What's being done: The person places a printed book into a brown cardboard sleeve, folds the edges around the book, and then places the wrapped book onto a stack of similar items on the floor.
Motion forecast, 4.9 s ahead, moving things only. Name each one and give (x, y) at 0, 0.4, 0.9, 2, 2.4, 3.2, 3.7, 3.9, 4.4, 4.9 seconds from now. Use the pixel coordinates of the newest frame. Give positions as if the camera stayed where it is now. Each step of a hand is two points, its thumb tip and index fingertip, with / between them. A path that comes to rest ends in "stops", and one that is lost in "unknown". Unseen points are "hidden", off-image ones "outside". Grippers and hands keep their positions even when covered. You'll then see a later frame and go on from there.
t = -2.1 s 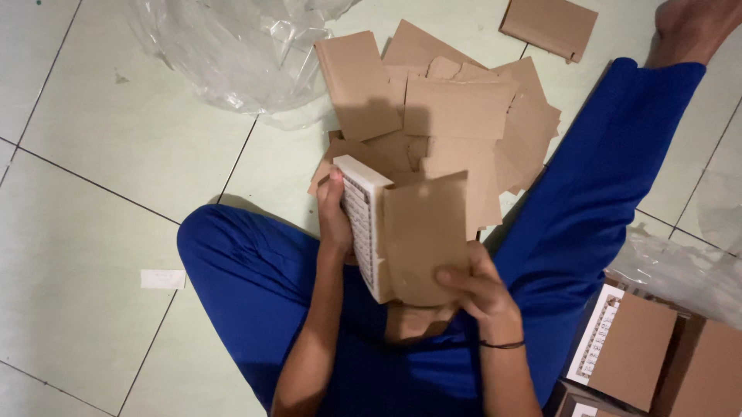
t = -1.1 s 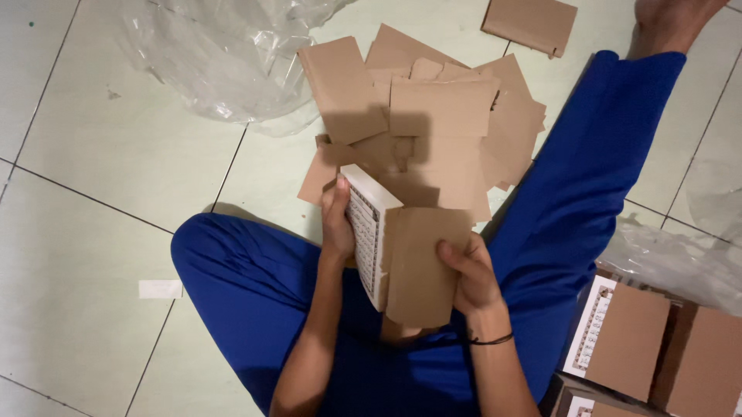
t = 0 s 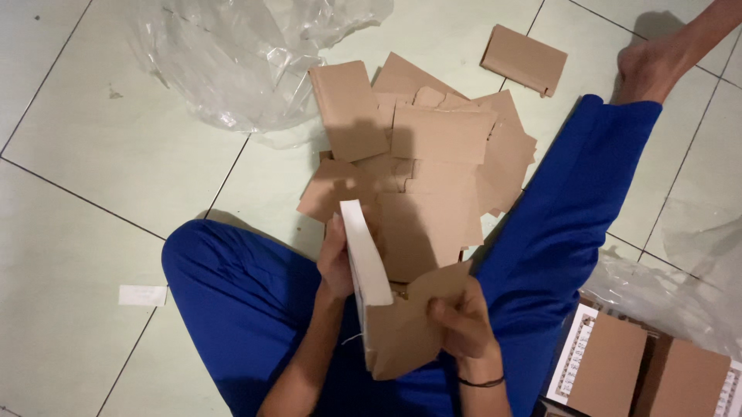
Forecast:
white printed book with ornate border: (365, 266) (381, 271) (345, 243) (347, 239) (366, 249) (358, 290) (389, 251) (388, 255) (382, 240) (361, 237)
brown folded cardboard sleeve: (417, 319) (414, 311) (397, 245) (409, 231) (420, 246) (436, 266) (432, 266) (429, 262) (418, 237) (396, 232)
left hand: (337, 221)/(371, 231) (378, 220)/(393, 235) (314, 199)/(335, 187) (319, 197)/(339, 182) (342, 193)/(359, 179) (292, 279)/(334, 254) (402, 226)/(363, 182) (394, 242)/(392, 198) (384, 214)/(362, 184) (349, 214)/(355, 218)
right hand: (435, 306)/(422, 287) (435, 301)/(420, 275) (455, 289)/(430, 266) (412, 264)/(415, 261) (420, 276)/(430, 270) (414, 279)/(396, 267) (448, 285)/(441, 241) (436, 282)/(437, 238) (419, 247)/(464, 220) (375, 265)/(415, 219)

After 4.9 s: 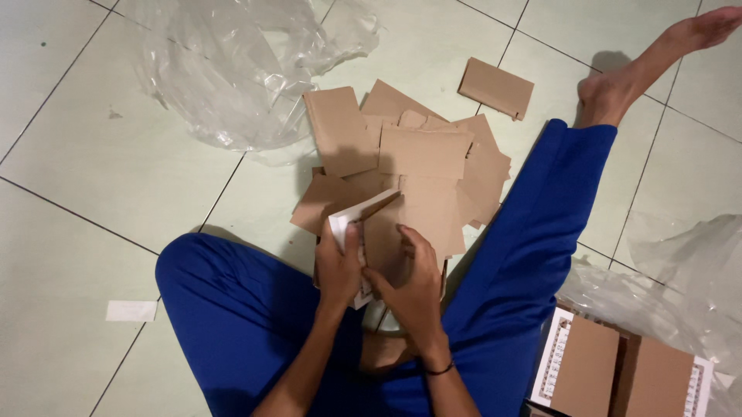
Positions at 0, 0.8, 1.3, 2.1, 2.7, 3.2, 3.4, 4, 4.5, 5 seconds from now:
white printed book with ornate border: (354, 243) (379, 249) (382, 248) (389, 254) (381, 255) (368, 243) (365, 242) (372, 246) (369, 246) (366, 239)
brown folded cardboard sleeve: (386, 237) (439, 245) (430, 251) (438, 266) (440, 268) (432, 242) (427, 235) (435, 248) (440, 248) (436, 239)
left hand: (342, 221)/(348, 226) (359, 229)/(349, 207) (369, 235)/(363, 228) (378, 250)/(369, 229) (380, 245)/(362, 237) (363, 232)/(347, 224) (361, 230)/(345, 218) (367, 234)/(353, 219) (367, 233)/(350, 209) (363, 230)/(344, 218)
right hand: (366, 269)/(403, 225) (436, 259)/(477, 228) (410, 248)/(426, 264) (445, 244)/(446, 271) (456, 234)/(451, 241) (420, 255)/(425, 264) (417, 251)/(420, 261) (429, 238)/(428, 252) (432, 236)/(433, 244) (423, 238)/(429, 250)

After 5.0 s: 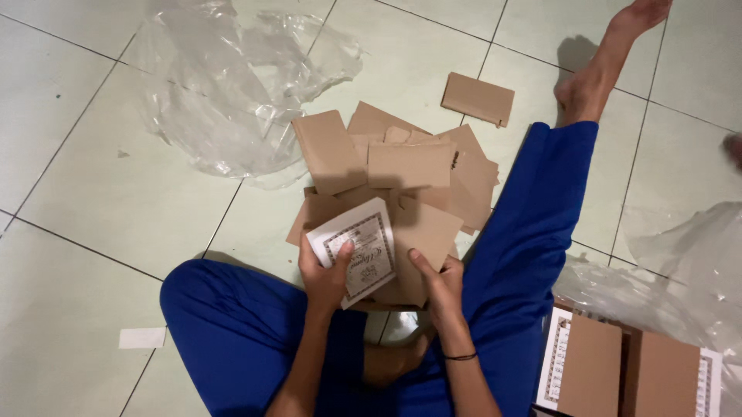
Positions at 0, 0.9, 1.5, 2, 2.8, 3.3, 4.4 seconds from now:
white printed book with ornate border: (356, 251) (354, 251) (354, 254) (353, 255) (351, 255) (340, 255) (298, 242)
brown folded cardboard sleeve: (423, 247) (419, 244) (420, 244) (423, 242) (427, 237) (422, 229) (411, 239)
left hand: (352, 243)/(333, 233) (352, 242)/(335, 234) (352, 243)/(331, 225) (350, 244)/(325, 223) (348, 244)/(325, 226) (338, 243)/(314, 239) (285, 235)/(255, 233)
right hand: (410, 247)/(417, 257) (400, 247)/(410, 263) (414, 247)/(415, 271) (421, 246)/(420, 273) (421, 239)/(422, 250) (429, 239)/(426, 242) (419, 237)/(423, 242)

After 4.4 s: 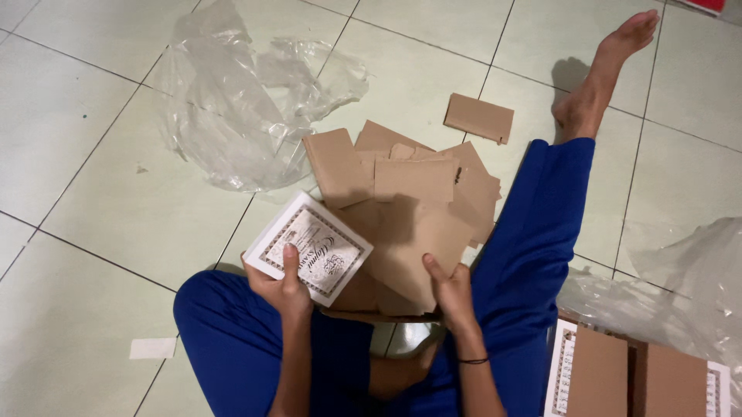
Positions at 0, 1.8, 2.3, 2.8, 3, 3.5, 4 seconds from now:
white printed book with ornate border: (310, 249) outside outside hidden hidden hidden hidden
brown folded cardboard sleeve: (415, 251) (433, 230) stops
white printed book with brown backing: (685, 385) (685, 385) (668, 392) (658, 366) (618, 323) (427, 220) (385, 234)
brown cardboard cover sheet: (676, 385) (676, 385) (663, 390) (655, 362) (612, 320) (415, 212) (402, 228)
left hand: (296, 245)/(267, 243) outside (686, 409)/(661, 393) (671, 380)/(667, 350) (631, 321)/(633, 286) (449, 246)/(392, 204) (387, 233)/(390, 239)

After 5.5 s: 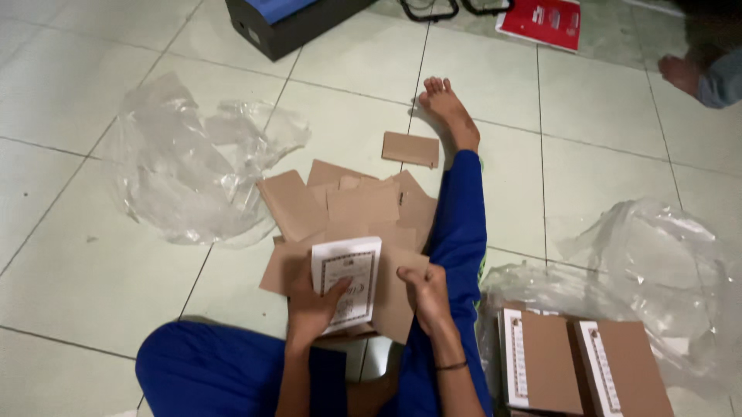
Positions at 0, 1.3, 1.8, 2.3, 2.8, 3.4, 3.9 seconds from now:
white printed book with brown backing: (345, 284) (365, 282) (362, 280) (356, 288) (346, 284) (345, 286) (344, 290)
left hand: (353, 277)/(319, 251) (369, 272)/(362, 264) (363, 275)/(359, 267) (353, 279)/(341, 263) (345, 277)/(335, 259) stops
right hand: (398, 265)/(402, 275) (415, 275)/(410, 277) (418, 275)/(413, 274) (411, 272)/(409, 283) (403, 275)/(401, 285) stops

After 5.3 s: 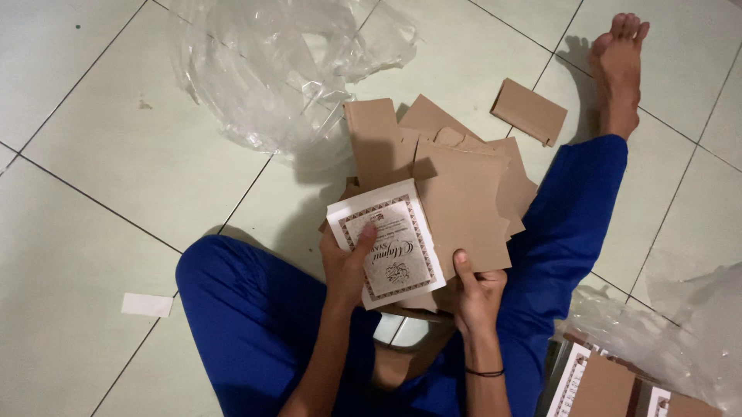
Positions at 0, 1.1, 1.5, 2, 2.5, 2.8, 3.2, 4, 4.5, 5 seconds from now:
white printed book with brown backing: (386, 246) (388, 253) (391, 261) (395, 265) (364, 256) (373, 251) (418, 270) (437, 271) (431, 257) (430, 262)
brown cardboard cover sheet: (464, 222) (532, 221) (580, 223) (600, 231) (575, 240) (554, 251) stops
left hand: (374, 228)/(365, 221) (374, 245)/(359, 231) (376, 256)/(355, 233) (380, 262)/(363, 241) (352, 258)/(317, 229) (357, 249)/(338, 225) (397, 283)/(393, 267) (429, 255)/(421, 258) (430, 261)/(415, 256) (432, 258)/(415, 234)
right hand: (463, 249)/(461, 251) (480, 255)/(484, 240) (490, 255)/(489, 243) (493, 258)/(489, 245) (489, 253)/(480, 265) (499, 260)/(499, 265) (462, 258)/(442, 234) (442, 294)/(446, 267) (431, 287)/(473, 253) (494, 275)/(481, 296)

